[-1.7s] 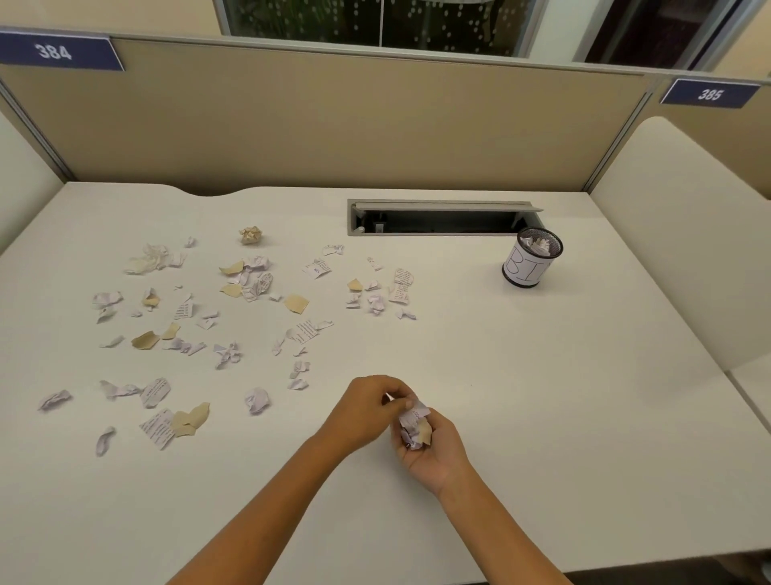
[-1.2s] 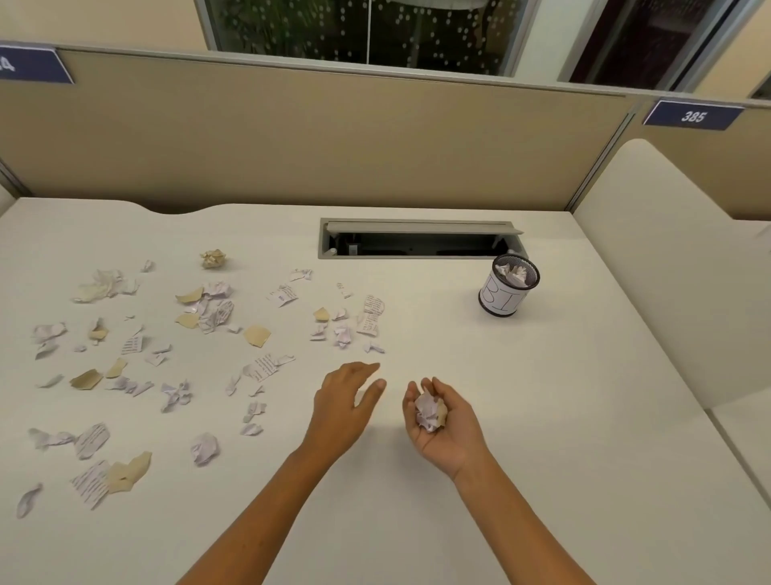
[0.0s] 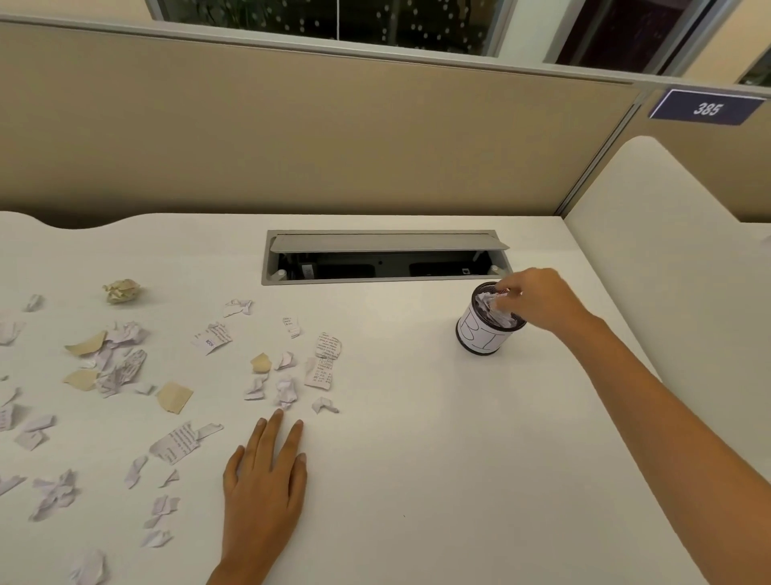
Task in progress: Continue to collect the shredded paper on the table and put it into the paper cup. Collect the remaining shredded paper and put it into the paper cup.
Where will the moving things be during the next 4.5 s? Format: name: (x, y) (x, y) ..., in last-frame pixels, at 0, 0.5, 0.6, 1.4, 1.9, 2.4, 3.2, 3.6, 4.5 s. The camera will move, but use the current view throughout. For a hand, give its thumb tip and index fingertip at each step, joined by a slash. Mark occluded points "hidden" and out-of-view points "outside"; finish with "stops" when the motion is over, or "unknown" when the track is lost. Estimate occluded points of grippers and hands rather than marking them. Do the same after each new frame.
bunch of printed white paper scraps: (323, 363) (323, 363) (323, 363) (323, 363) (319, 375) (314, 389) (500, 295) hidden hidden
bunch of small white and yellow scraps: (275, 384) (275, 384) (275, 384) (275, 384) (286, 392) (278, 386) (257, 393) (257, 392) (486, 305)
left hand: (299, 452)/(298, 430) (298, 452)/(298, 429) (298, 453)/(298, 428) (275, 457)/(283, 444) (298, 417)/(289, 344) (259, 401)/(275, 392) (245, 407)/(262, 383) (244, 405)/(262, 386) (467, 302)/(485, 299)
right hand: (496, 298)/(496, 292) (498, 311)/(493, 322) (495, 311)/(490, 320) (324, 407)/(320, 355) (310, 394)/(304, 362) (302, 416)/(298, 402) (496, 291)/(493, 284) (521, 293)/(498, 275) (459, 445)/(448, 422)

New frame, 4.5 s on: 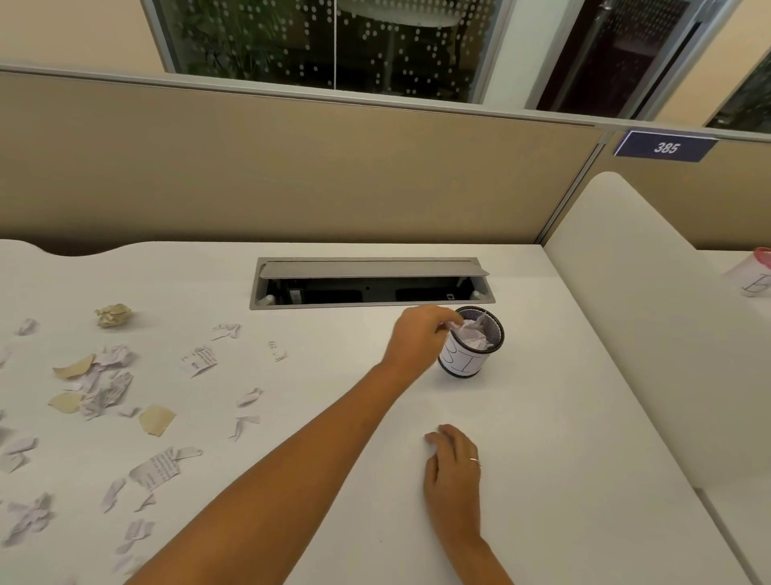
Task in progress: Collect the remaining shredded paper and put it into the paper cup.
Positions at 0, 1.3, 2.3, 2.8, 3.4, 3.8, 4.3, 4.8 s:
few tiny white paper scraps: (247, 413) (247, 413) (288, 400) (439, 309) (474, 319) hidden hidden hidden
printed white paper scrap: (200, 359) (200, 359) (200, 359) (200, 359) (203, 355) (196, 358) (186, 371) (201, 359)
left hand: (442, 326)/(460, 322) (174, 441)/(182, 419) (161, 445)/(177, 418) (160, 440)/(177, 417) (206, 359)/(180, 339) (204, 365)/(191, 365) (182, 359)/(181, 353) (197, 352)/(199, 354)
right hand: (439, 468)/(428, 445) (263, 458)/(298, 384) (296, 399)/(285, 397) (440, 307)/(436, 299) (501, 304)/(495, 299) (359, 349)/(349, 343) (231, 345)/(209, 321) (269, 372)/(250, 362)

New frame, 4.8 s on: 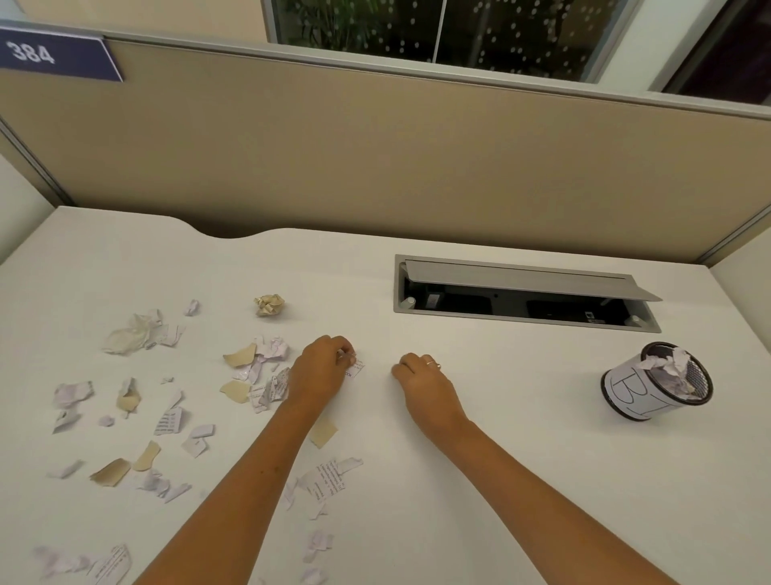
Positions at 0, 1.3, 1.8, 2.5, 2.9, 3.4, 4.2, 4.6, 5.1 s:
printed white paper scrap: (351, 361) (570, 454) (692, 364) hidden hidden hidden hidden hidden hidden
bunch of white handwritten paper scraps: (323, 481) (323, 481) (323, 481) (323, 481) (323, 481) (323, 481) (323, 481) (312, 506) (312, 537)
crumpled white paper piece: hidden outside outside outside outside outside outside (257, 584) (261, 582)
left hand: (350, 355)/(351, 356) (467, 435)/(478, 436) (458, 480)/(445, 455) (456, 479)/(445, 454) (454, 478)/(445, 451) (453, 477)/(444, 451) (299, 551)/(315, 523) outside/(269, 542) outside/(262, 583)
right hand: (422, 386)/(401, 371) (555, 433)/(555, 429) (698, 350)/(689, 338) (655, 358)/(662, 355) (658, 361)/(650, 360) (664, 362)/(648, 353) (423, 525)/(424, 495) (301, 581)/(301, 469) (297, 572)/(297, 549)

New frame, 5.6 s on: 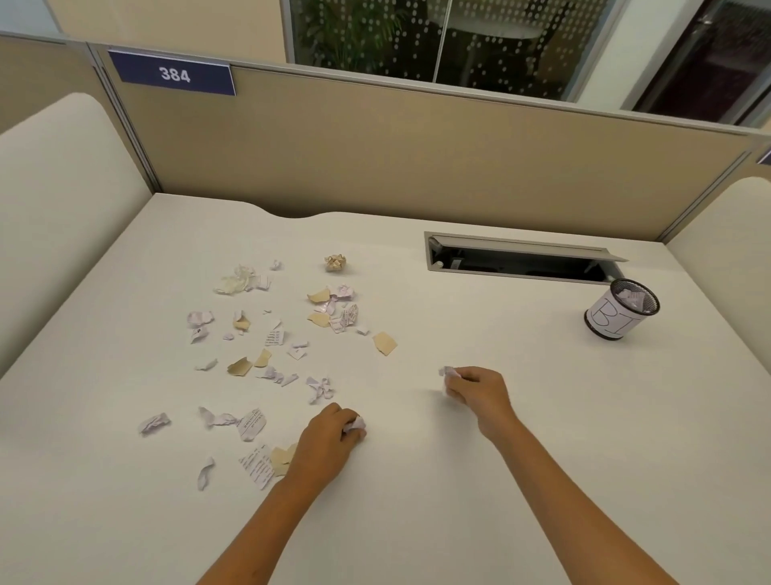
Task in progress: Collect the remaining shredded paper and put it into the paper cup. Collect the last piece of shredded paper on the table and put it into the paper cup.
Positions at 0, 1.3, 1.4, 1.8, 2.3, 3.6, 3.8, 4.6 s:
crumpled white paper piece: (355, 425) (456, 378) (462, 374) (528, 368) (629, 287) hidden hidden hidden
handful of printed and tan paper scraps: (264, 458) (264, 458) (264, 458) (264, 458) (264, 458) (264, 458) (264, 458) (287, 449)
left hand: (358, 422)/(357, 430) (448, 391)/(448, 379) (458, 384)/(455, 372) (524, 378)/(522, 355) (491, 385)/(477, 368) (251, 459)/(231, 431) (194, 477)/(164, 449) (161, 431)/(130, 411)
right hand: (450, 376)/(446, 379) (672, 276)/(650, 263) (664, 275)/(653, 263) (545, 361)/(541, 349) (622, 288)/(618, 292) (371, 434)/(391, 385) (319, 441)/(349, 377) (256, 495)/(295, 403)

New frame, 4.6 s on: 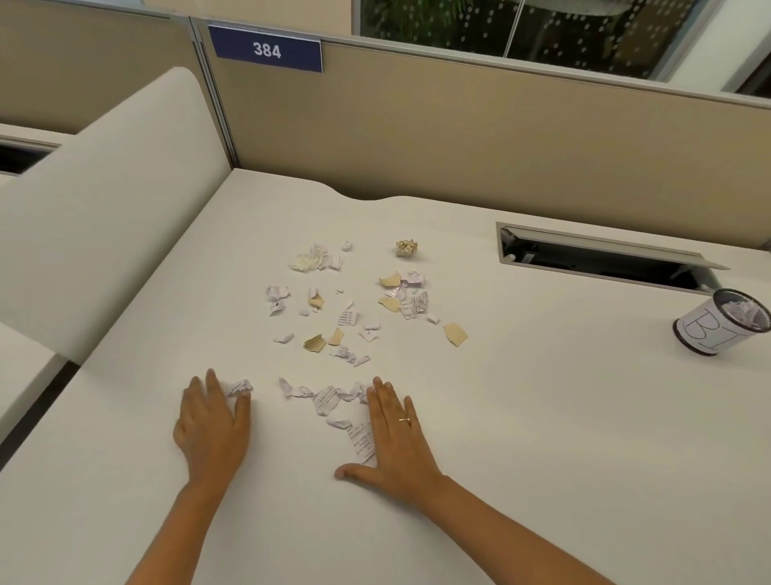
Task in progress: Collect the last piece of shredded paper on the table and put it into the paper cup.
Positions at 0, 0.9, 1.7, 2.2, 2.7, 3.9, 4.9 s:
handful of printed and tan paper scraps: (357, 428) (350, 431) (487, 398) (630, 378) outside (715, 307) hidden
left hand: (244, 397)/(217, 375) (291, 397)/(297, 373) (356, 426)/(352, 405) (478, 414)/(453, 391) (526, 395)/(495, 379) (530, 397)/(497, 375) (479, 408)/(493, 384)
right hand: (334, 469)/(369, 385) (334, 457)/(337, 407) (473, 376)/(473, 384) (631, 346)/(634, 345) outside (725, 299)/(727, 307) (737, 298)/(729, 299)

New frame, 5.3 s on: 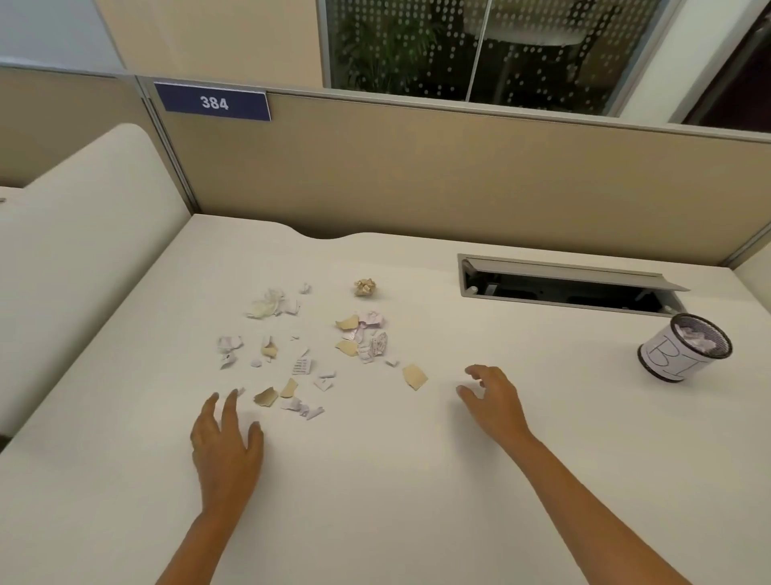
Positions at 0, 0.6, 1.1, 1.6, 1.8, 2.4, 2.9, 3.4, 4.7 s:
pile of white and tan paper scraps: (302, 372) (302, 372) (353, 382) (372, 404) (365, 406) (434, 394) (617, 332) (716, 328) (761, 340)
small clump of white and tan scraps: hidden hidden hidden hidden hidden (343, 403) (370, 406) (446, 414) (604, 448)
tan paper scrap: hidden hidden hidden (352, 421) (356, 419) (388, 439) stops
left hand: (254, 432)/(235, 398) (236, 345)/(224, 325) (335, 379)/(339, 356) (297, 390)/(309, 375) (290, 406)/(302, 391) (330, 425)/(314, 398) (373, 416)/(376, 402) (439, 423)/(454, 420) (620, 441)/(617, 415)
right hand: (461, 388)/(465, 373) (344, 369)/(383, 329) (347, 396)/(369, 362) (360, 449)/(411, 377) (339, 428)/(365, 382) (424, 398)/(427, 396) (609, 335)/(609, 330) (720, 331)/(709, 329) (578, 430)/(583, 437)

